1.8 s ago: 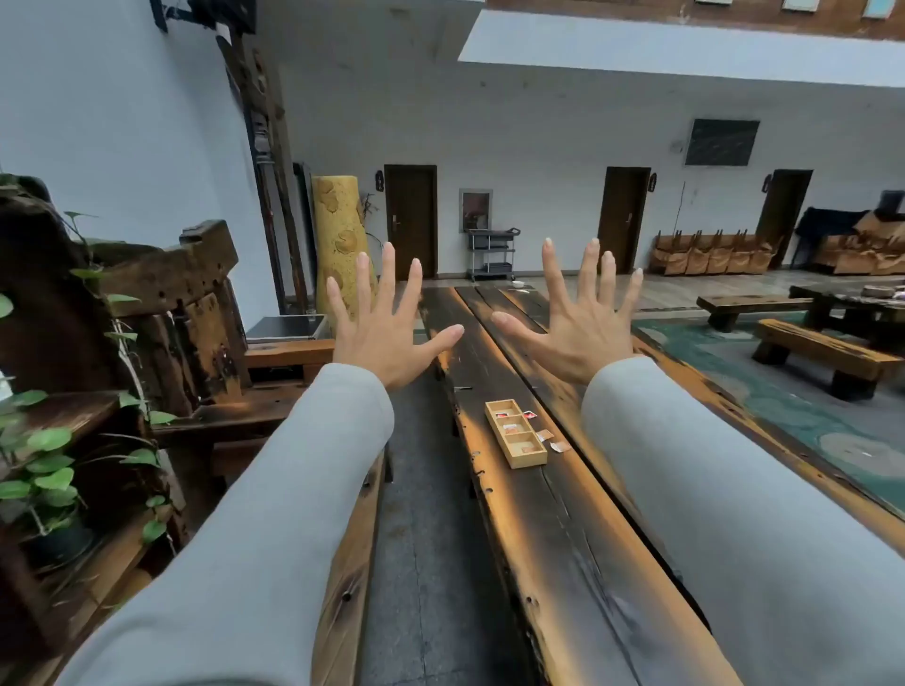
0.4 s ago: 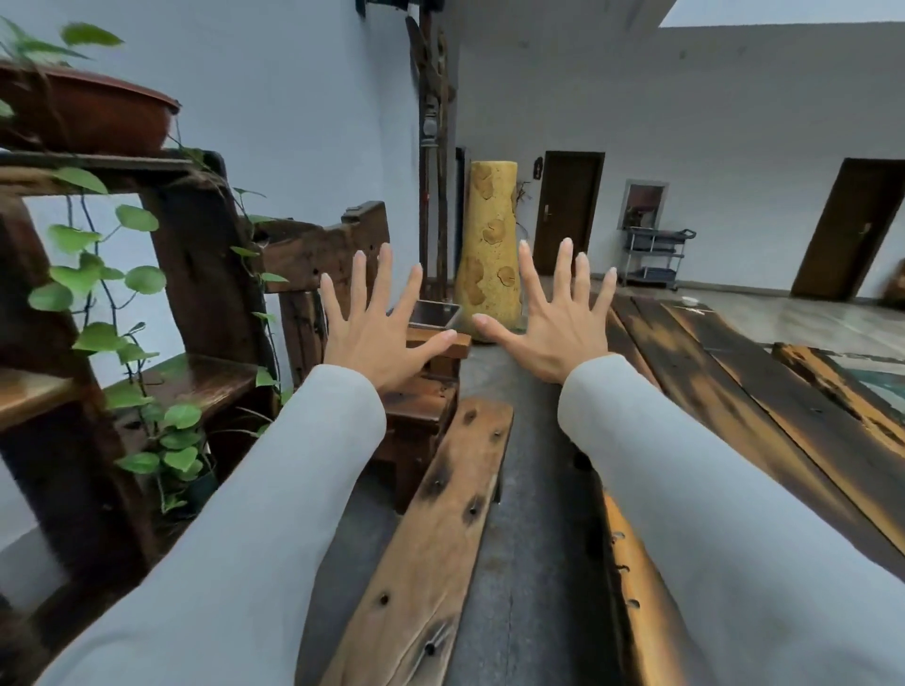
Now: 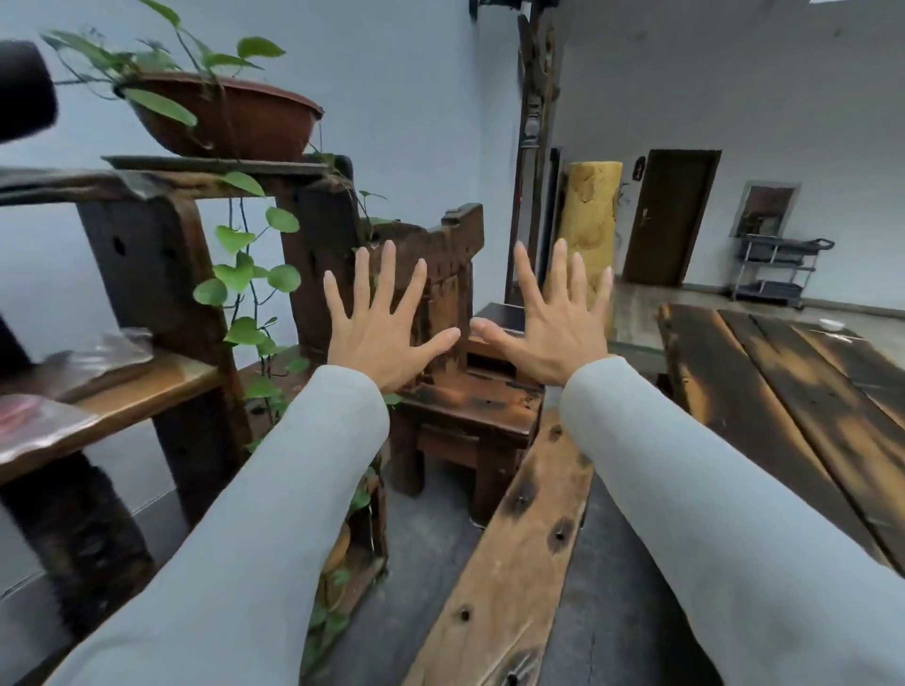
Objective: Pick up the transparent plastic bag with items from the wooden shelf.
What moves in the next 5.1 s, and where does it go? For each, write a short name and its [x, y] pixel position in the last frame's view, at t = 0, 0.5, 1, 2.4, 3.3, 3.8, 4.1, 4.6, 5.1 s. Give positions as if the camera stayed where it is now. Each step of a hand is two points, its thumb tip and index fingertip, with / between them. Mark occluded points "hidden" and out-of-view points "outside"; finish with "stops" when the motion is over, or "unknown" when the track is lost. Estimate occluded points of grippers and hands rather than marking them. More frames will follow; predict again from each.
clear zip bag of red packets: [31, 424] [31, 424] [31, 424] outside outside outside [25, 385] outside outside
left hand: [455, 326]/[418, 257] [294, 336]/[249, 276] [211, 340]/[146, 288] outside outside [13, 446]/[33, 429] [74, 431]/[71, 411] [14, 412]/outside [3, 425]/outside
right hand: [477, 314]/[521, 242] [313, 325]/[343, 256] [228, 316]/[242, 250] [14, 435]/[7, 430] outside outside outside [84, 338]/[93, 303] [127, 358]/[121, 355]

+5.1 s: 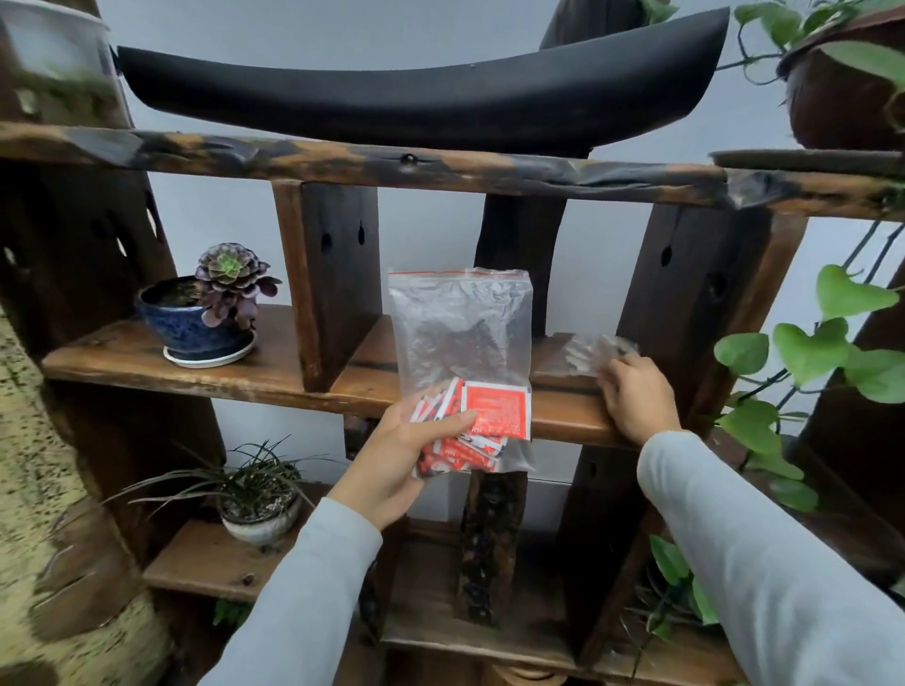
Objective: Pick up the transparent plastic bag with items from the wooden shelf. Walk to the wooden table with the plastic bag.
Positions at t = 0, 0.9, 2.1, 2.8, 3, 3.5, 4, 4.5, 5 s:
clear zip bag of red packets: [462, 371] [393, 454] outside hidden hidden hidden hidden hidden hidden
clear zip bag for white and brown packets: [585, 355] [476, 504] outside hidden hidden hidden hidden hidden hidden
left hand: [475, 417]/[470, 393] [380, 450]/[425, 456] outside unknown
right hand: [604, 378]/[602, 370] [505, 356]/[497, 369] outside unknown

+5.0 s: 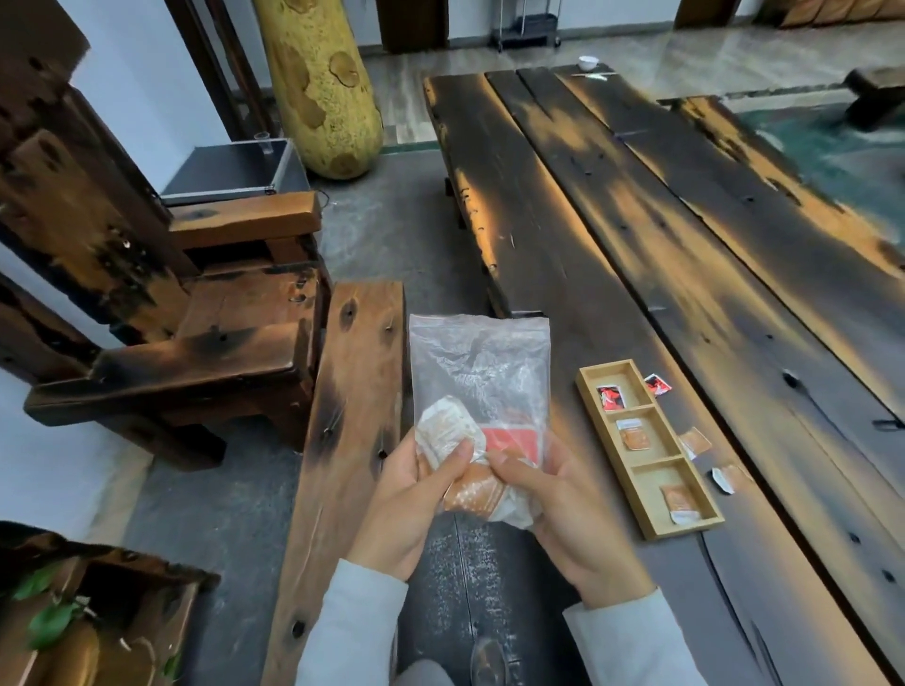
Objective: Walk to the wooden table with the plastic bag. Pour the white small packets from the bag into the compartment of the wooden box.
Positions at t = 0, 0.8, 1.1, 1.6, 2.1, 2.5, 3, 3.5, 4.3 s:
clear zip bag of red packets: [489, 417] [549, 336] [561, 317] [619, 336] [662, 300] [714, 323] [751, 338] [754, 316] [633, 278]
clear zip bag for white and brown packets: [479, 419] [532, 295] [537, 268] [598, 277] [669, 247] [746, 270] [783, 280] [760, 247] [718, 269]
left hand: [472, 446]/[472, 422] [520, 307]/[527, 296] [524, 276]/[535, 268] [582, 283]/[598, 278] [657, 254]/[665, 251] [735, 274]/[740, 272] [767, 272]/[774, 276] [740, 233]/[748, 243] [636, 240]/[639, 242]
right hand: [489, 457]/[483, 419] [528, 320]/[538, 298] [528, 291]/[544, 275] [589, 281]/[609, 279] [665, 262]/[675, 255] [735, 289]/[745, 286] [771, 296]/[781, 292] [746, 259]/[757, 260] [709, 278]/[723, 265]

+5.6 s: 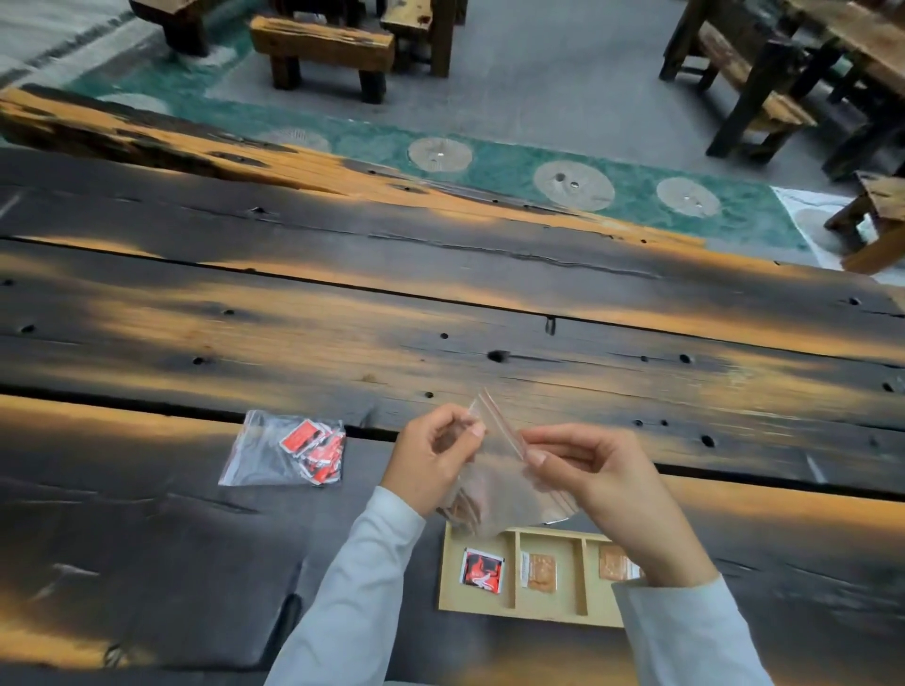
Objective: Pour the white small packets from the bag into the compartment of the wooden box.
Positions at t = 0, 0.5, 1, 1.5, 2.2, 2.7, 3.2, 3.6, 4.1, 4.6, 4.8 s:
clear zip bag for white and brown packets: [501, 474] [574, 490] [616, 504] [725, 525] [728, 547] [717, 594] [719, 599] [720, 597] [723, 597] [736, 596] [734, 594]
left hand: [482, 428]/[479, 438] [582, 453]/[567, 468] [568, 452]/[571, 464] [783, 481]/[769, 494] [700, 493]/[696, 517] [635, 564]/[638, 565] [635, 563]/[639, 562] [635, 563]/[640, 562] [639, 561]/[642, 560] [644, 561]/[648, 564] [641, 565]/[644, 568]
right hand: [529, 461]/[519, 440] [578, 480]/[581, 461] [681, 479]/[687, 469] [708, 517]/[664, 520] [809, 525]/[741, 517] [795, 557]/[745, 543] [799, 567]/[754, 552] [801, 563]/[757, 551] [805, 565]/[762, 553] [816, 551]/[772, 538] [815, 550]/[771, 536]

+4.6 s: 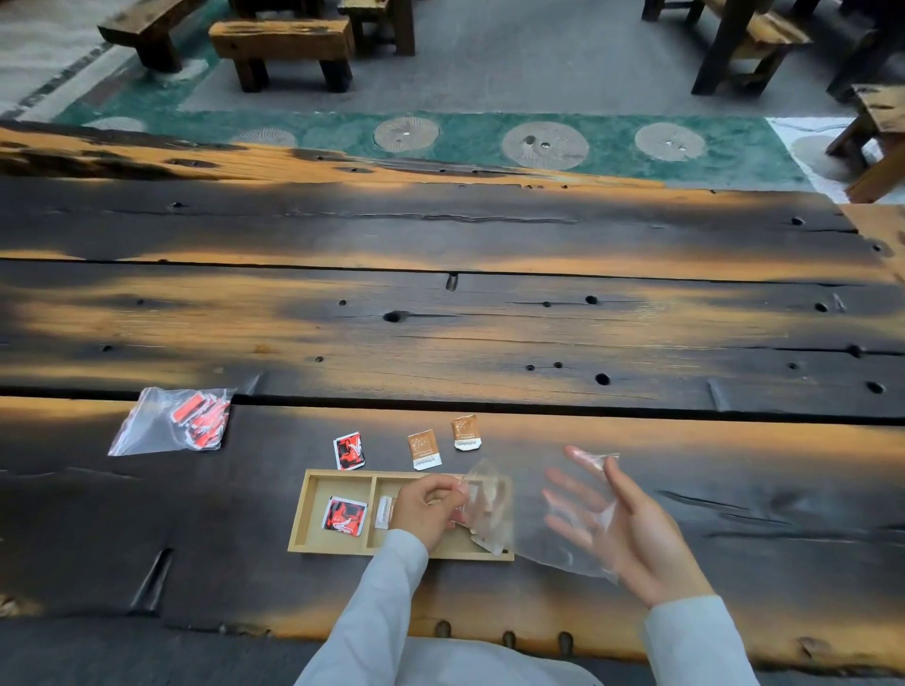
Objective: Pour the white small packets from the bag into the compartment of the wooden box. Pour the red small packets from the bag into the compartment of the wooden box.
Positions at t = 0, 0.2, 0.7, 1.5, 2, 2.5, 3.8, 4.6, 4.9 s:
clear zip bag for white and brown packets: [542, 516] [540, 515] [532, 499] [442, 366] [413, 373] [379, 402] [367, 341] stops
left hand: [464, 491]/[464, 493] [462, 495]/[461, 497] [446, 475]/[446, 477] [385, 402]/[371, 397] [339, 423]/[334, 415] [274, 458]/[272, 450] [131, 432]/[107, 428] [125, 423]/[129, 426] [139, 388]/[146, 394]
right hand: [606, 463]/[570, 454] [604, 461]/[568, 453] [605, 445]/[570, 436] [530, 341]/[468, 345] [417, 423]/[418, 404] [367, 449]/[372, 419] [287, 487]/[296, 470] [260, 482]/[279, 466] [272, 476]/[284, 460]

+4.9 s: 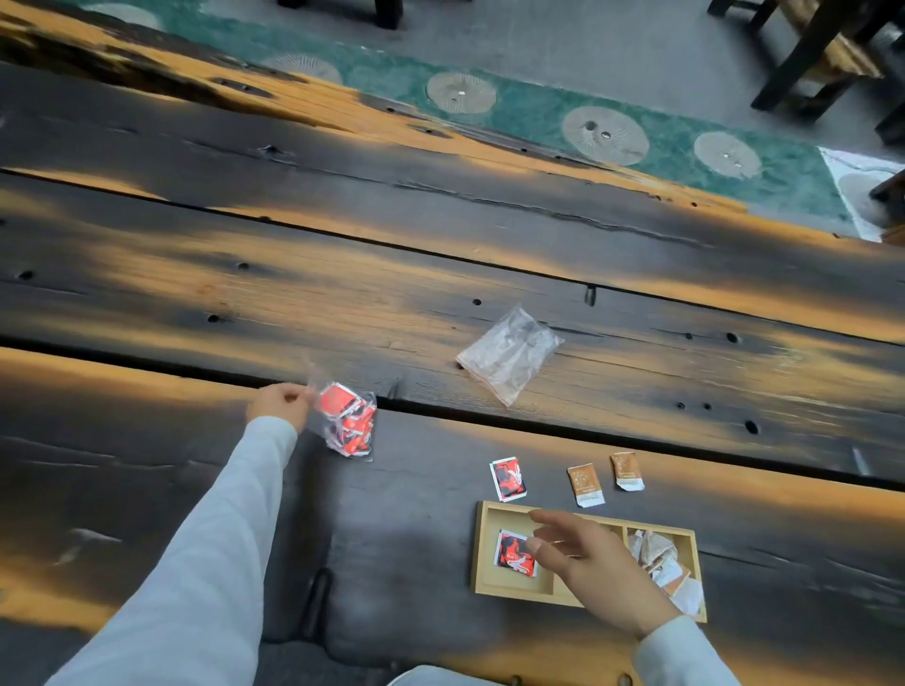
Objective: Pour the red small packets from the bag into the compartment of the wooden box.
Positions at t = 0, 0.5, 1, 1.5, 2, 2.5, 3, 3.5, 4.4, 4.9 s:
clear zip bag of red packets: [339, 416] [576, 481] [661, 514] [725, 519] [834, 509] [731, 528] [648, 558] [632, 555] [636, 569] [632, 566]
left hand: [311, 391]/[311, 396] [561, 474]/[578, 475] [687, 544]/[695, 547] [683, 485]/[692, 504] [897, 460]/[855, 462] [617, 487]/[622, 489] [550, 539]/[559, 534] [542, 551]/[543, 546] [545, 560]/[551, 557] [543, 558]/[548, 553]
right hand: [529, 536]/[526, 513] [578, 469]/[573, 458] [678, 518]/[673, 526] [762, 500]/[760, 524] [811, 481]/[720, 459] [819, 495]/[741, 488] [698, 525]/[667, 518] [689, 517]/[660, 513] [696, 530]/[664, 525] [696, 530]/[660, 522]

